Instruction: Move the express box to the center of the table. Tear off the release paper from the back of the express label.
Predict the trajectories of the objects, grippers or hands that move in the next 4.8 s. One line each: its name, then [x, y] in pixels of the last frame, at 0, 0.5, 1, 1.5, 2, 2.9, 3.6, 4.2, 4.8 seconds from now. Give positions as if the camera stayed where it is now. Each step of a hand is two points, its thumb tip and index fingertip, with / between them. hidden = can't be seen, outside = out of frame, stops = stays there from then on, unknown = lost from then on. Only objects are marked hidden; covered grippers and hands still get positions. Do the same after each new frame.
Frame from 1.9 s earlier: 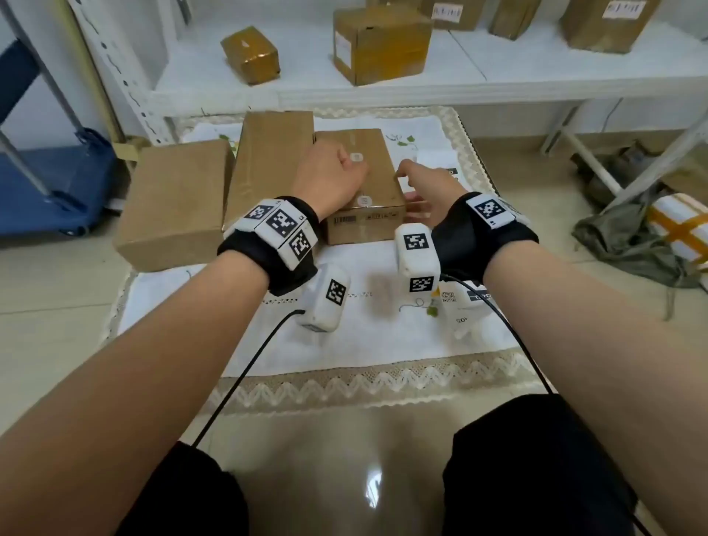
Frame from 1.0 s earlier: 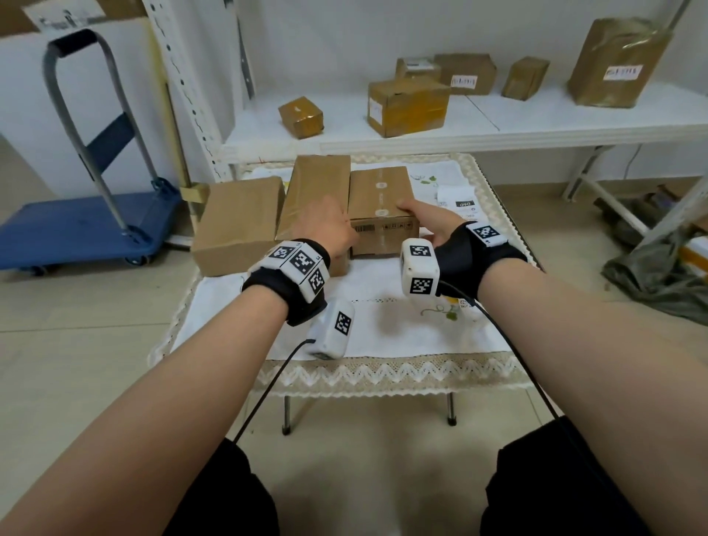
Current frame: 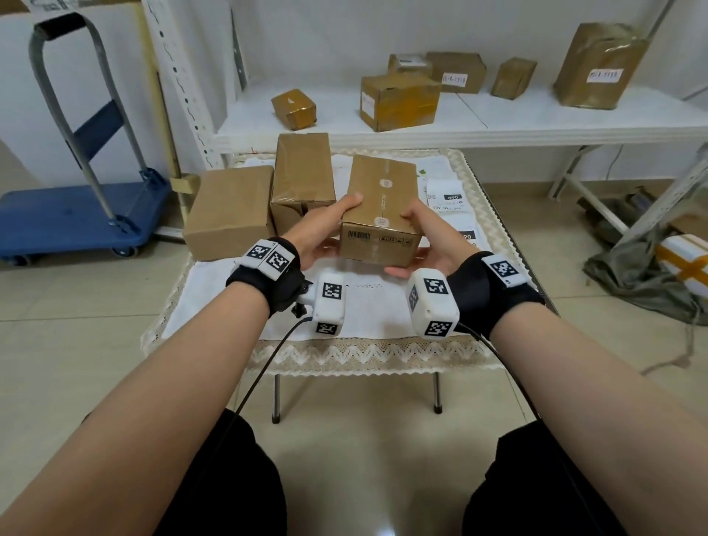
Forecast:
small cardboard express box with barcode: [381, 209] [377, 245] stops
strip of white express labels with release paper: [456, 219] [456, 219] [456, 219] [470, 249] [474, 250] [472, 240] [485, 249] [492, 248] [491, 247]
left hand: [362, 194]/[367, 214] [358, 232]/[356, 248] [361, 221]/[343, 223] [476, 260]/[473, 254] [483, 297]/[483, 281] [471, 247]/[471, 251] [473, 259]/[484, 255] [485, 267]/[490, 261] [486, 257]/[477, 255]
right hand: [396, 218]/[395, 229] [392, 238]/[396, 249] [405, 247]/[407, 247] [491, 241]/[484, 240] [495, 272]/[501, 273] [474, 256]/[465, 257] [483, 269]/[488, 263] [495, 268]/[497, 262] [479, 276]/[487, 268]

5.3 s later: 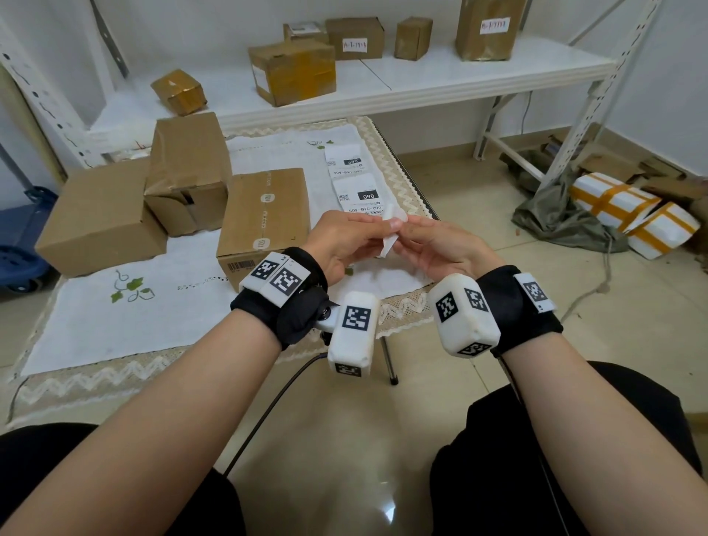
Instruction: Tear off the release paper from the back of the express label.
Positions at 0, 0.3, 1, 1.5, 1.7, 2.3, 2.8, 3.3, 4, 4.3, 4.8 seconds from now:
left hand: [400, 228]/[389, 227] [395, 222]/[386, 226] [389, 213]/[387, 227] [384, 212]/[381, 224] [382, 211]/[378, 225] [379, 211]/[375, 223] [396, 245]/[387, 235] [381, 228]/[374, 225] [397, 222]/[388, 234] [387, 226]/[384, 231] [384, 232]/[383, 232]
right hand: [395, 226]/[392, 217] [392, 223]/[390, 218] [389, 227]/[386, 220] [394, 229]/[385, 226] [396, 229]/[386, 227] [400, 229]/[399, 227] [395, 238]/[393, 228] [395, 240]/[403, 233] [390, 241]/[388, 232] [392, 227]/[389, 227] [396, 235]/[388, 232]

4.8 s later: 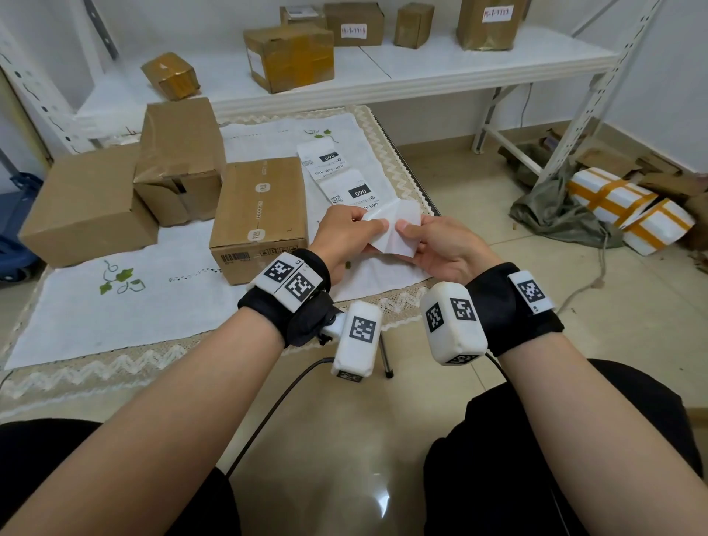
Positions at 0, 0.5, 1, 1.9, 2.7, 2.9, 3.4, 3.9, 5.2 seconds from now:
left hand: [383, 224]/[381, 224] [383, 222]/[377, 220] [394, 223]/[390, 213] [389, 216]/[375, 212] [384, 216]/[371, 214] [384, 212]/[372, 212] [378, 213]/[363, 212] [382, 204]/[365, 211] [384, 217]/[375, 212]
right hand: [394, 228]/[386, 225] [395, 232]/[394, 222] [395, 234]/[392, 223] [399, 217]/[394, 214] [399, 228]/[403, 223] [389, 223]/[390, 225] [392, 227]/[388, 222] stops

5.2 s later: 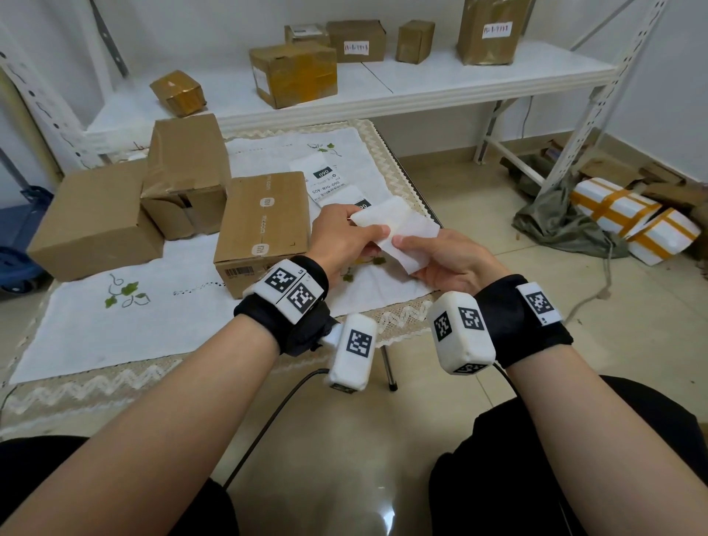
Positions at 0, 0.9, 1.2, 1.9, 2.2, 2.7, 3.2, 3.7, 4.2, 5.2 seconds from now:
strip of white express labels with release paper: [376, 216] [383, 210] [383, 210] [388, 207] [388, 205] [388, 213] [390, 216] [389, 217] [391, 220] [389, 238]
left hand: [387, 230]/[378, 226] [384, 219]/[375, 219] [387, 218]/[376, 223] [383, 209]/[376, 216] [379, 208]/[375, 215] [384, 215]/[378, 215] [384, 215]/[381, 217] [380, 216]/[381, 216] [404, 232]/[397, 223] [386, 229]/[375, 218]
right hand: [393, 242]/[390, 233] [392, 251]/[399, 239] [398, 253]/[404, 243] [392, 242]/[399, 236] [392, 241]/[397, 237] [396, 223]/[400, 225] [397, 237]/[399, 233] [398, 242]/[402, 237] [396, 231]/[398, 233] [397, 238]/[407, 232]

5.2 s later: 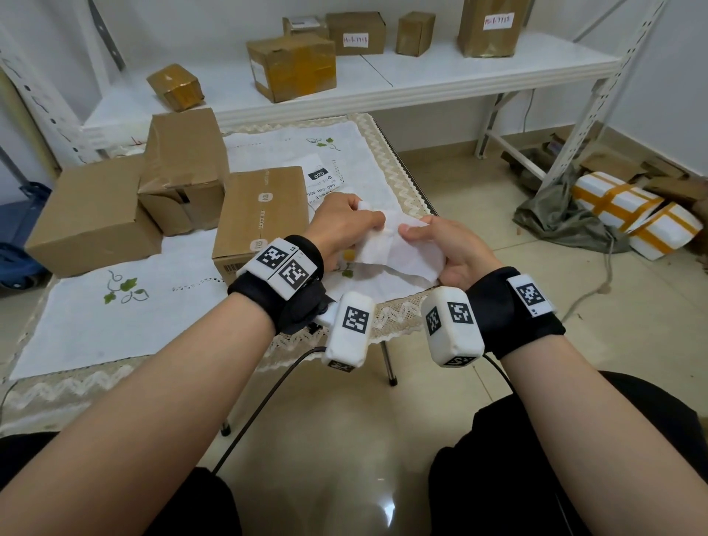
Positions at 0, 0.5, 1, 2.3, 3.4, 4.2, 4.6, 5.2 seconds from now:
strip of white express labels with release paper: [388, 233] [387, 235] [394, 246] [391, 245] [390, 246] [389, 240] stops
left hand: [385, 224]/[374, 213] [375, 220]/[384, 210] [387, 219]/[406, 221] [382, 221]/[396, 217] [384, 237]/[389, 221] [391, 222]/[388, 219] [391, 223]/[385, 216] [387, 222]/[381, 214]

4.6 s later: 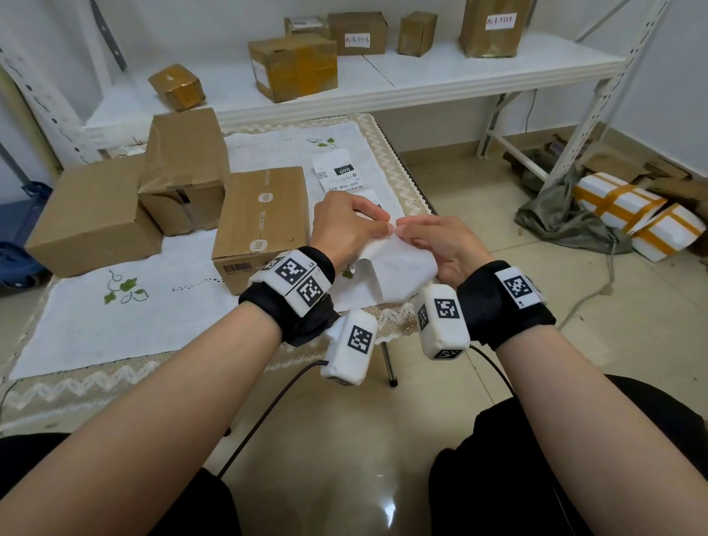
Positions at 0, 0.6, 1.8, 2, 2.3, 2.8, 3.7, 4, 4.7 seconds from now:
strip of white express labels with release paper: [388, 242] [388, 238] [386, 225] [387, 226] [390, 227] [392, 225] [390, 222] stops
left hand: [391, 224]/[385, 217] [388, 223]/[382, 214] [401, 227]/[378, 214] [392, 243]/[378, 214] [383, 243]/[374, 213] [372, 237]/[367, 206] [369, 232]/[364, 198] [367, 228]/[361, 196] [358, 209]/[344, 180]
right hand: [395, 236]/[396, 226] [399, 235]/[401, 224] [392, 241]/[402, 209] [390, 246]/[400, 209] [391, 248]/[398, 211] [392, 249]/[393, 213] [397, 238]/[407, 209] [397, 239]/[407, 209] [397, 217]/[409, 206]

